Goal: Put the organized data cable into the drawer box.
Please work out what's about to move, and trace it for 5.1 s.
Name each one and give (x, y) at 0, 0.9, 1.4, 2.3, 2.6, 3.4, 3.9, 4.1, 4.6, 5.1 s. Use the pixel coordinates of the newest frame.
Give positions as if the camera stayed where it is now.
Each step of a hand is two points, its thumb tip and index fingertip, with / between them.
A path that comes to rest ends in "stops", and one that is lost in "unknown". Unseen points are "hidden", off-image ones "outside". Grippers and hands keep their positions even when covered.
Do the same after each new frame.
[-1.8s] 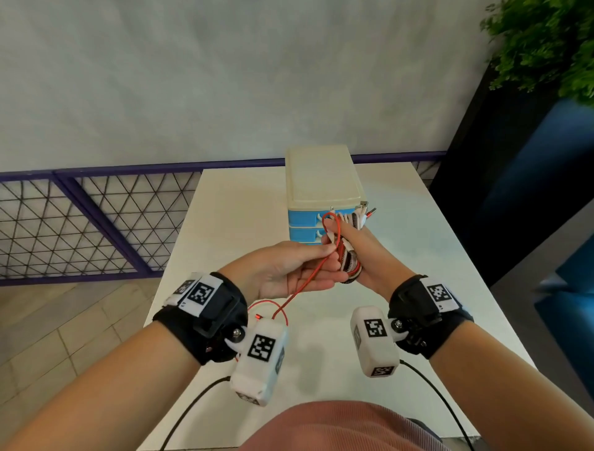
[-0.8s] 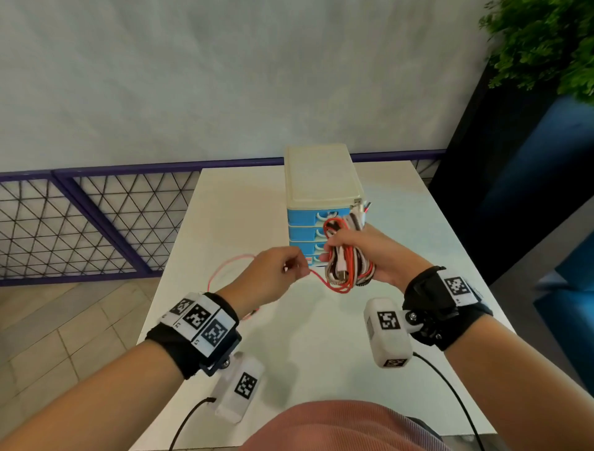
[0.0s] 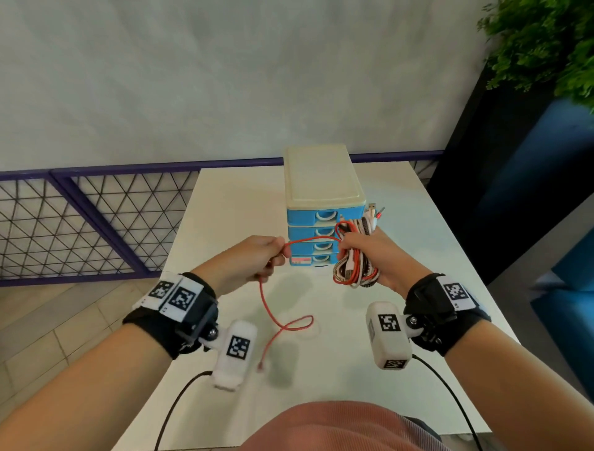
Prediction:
bundle of red, white and black data cables: (355, 251) (354, 241) (353, 255) (350, 254) (343, 263) (357, 256) (340, 268) (345, 262) (324, 249) (331, 258)
left hand: (283, 237)/(290, 255) (332, 249)/(330, 271) (305, 257)/(304, 263) (313, 257)/(318, 258) (337, 257)/(337, 264) (313, 287)/(308, 290) (317, 258)/(323, 266) (308, 253)/(304, 262) (310, 228)/(316, 235) (283, 244)/(302, 239)
right hand: (341, 246)/(337, 239) (338, 227)/(340, 223) (330, 247)/(323, 241) (325, 237)/(329, 224) (326, 225)/(313, 231) (338, 243)/(334, 231) (321, 263)/(315, 255) (327, 252)/(326, 239) (303, 226)/(311, 221) (312, 260)/(311, 250)

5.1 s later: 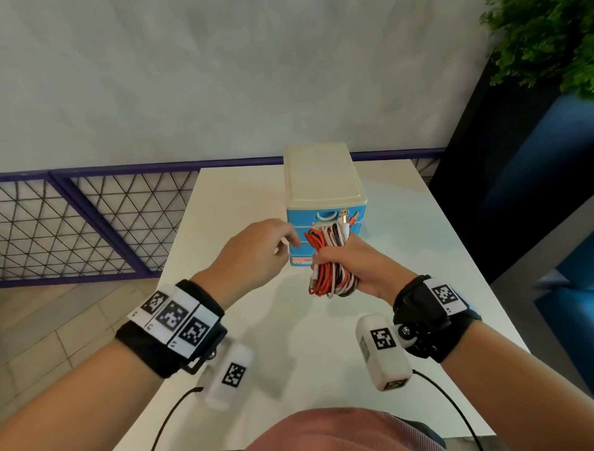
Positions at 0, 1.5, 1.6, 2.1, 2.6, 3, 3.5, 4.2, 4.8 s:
bundle of red, white and black data cables: (331, 259) (295, 290) (296, 294) (326, 250) (327, 228) (347, 199) (341, 230) (328, 222) (334, 226)
blue top drawer of the small drawer box: (324, 217) (324, 217) (324, 217) (324, 217) (328, 215) (333, 236) (330, 256) stops
left hand: (283, 245)/(302, 240) (298, 304)/(304, 301) (299, 311)/(304, 307) (312, 242)/(307, 233) (285, 212)/(310, 204) (310, 238)/(309, 203) (313, 248)/(315, 206) (314, 226)/(327, 207) (310, 223)/(325, 203)
right hand: (313, 262)/(311, 251) (319, 284)/(298, 242) (316, 270)/(294, 251) (337, 257)/(334, 242) (341, 243)/(335, 223) (360, 226)/(356, 206) (362, 242)/(366, 237) (313, 227)/(342, 201) (334, 245)/(327, 217)

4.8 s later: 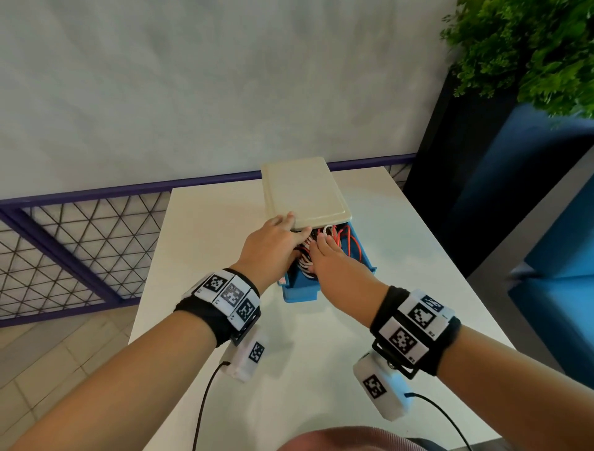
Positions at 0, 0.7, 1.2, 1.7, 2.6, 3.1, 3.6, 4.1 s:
bundle of red, white and black data cables: (322, 246) (320, 249) (317, 249) (314, 249) (314, 241) (313, 237) hidden hidden
blue top drawer of the small drawer box: (320, 277) (320, 277) (320, 277) (320, 277) (319, 269) (315, 252) (310, 237) (310, 237)
left hand: (298, 245)/(311, 223) (319, 255)/(311, 229) (316, 260)/(310, 228) (330, 275)/(301, 215) (328, 263)/(306, 224) (299, 259)/(302, 222) (282, 236)/(292, 224) (287, 239)/(293, 220)
right hand: (324, 267)/(314, 238) (331, 258)/(335, 232) (331, 258)/(321, 238) (332, 248)/(326, 222) (326, 250)/(307, 237) (331, 246)/(316, 212) (320, 232)/(314, 217) (328, 225)/(315, 206)

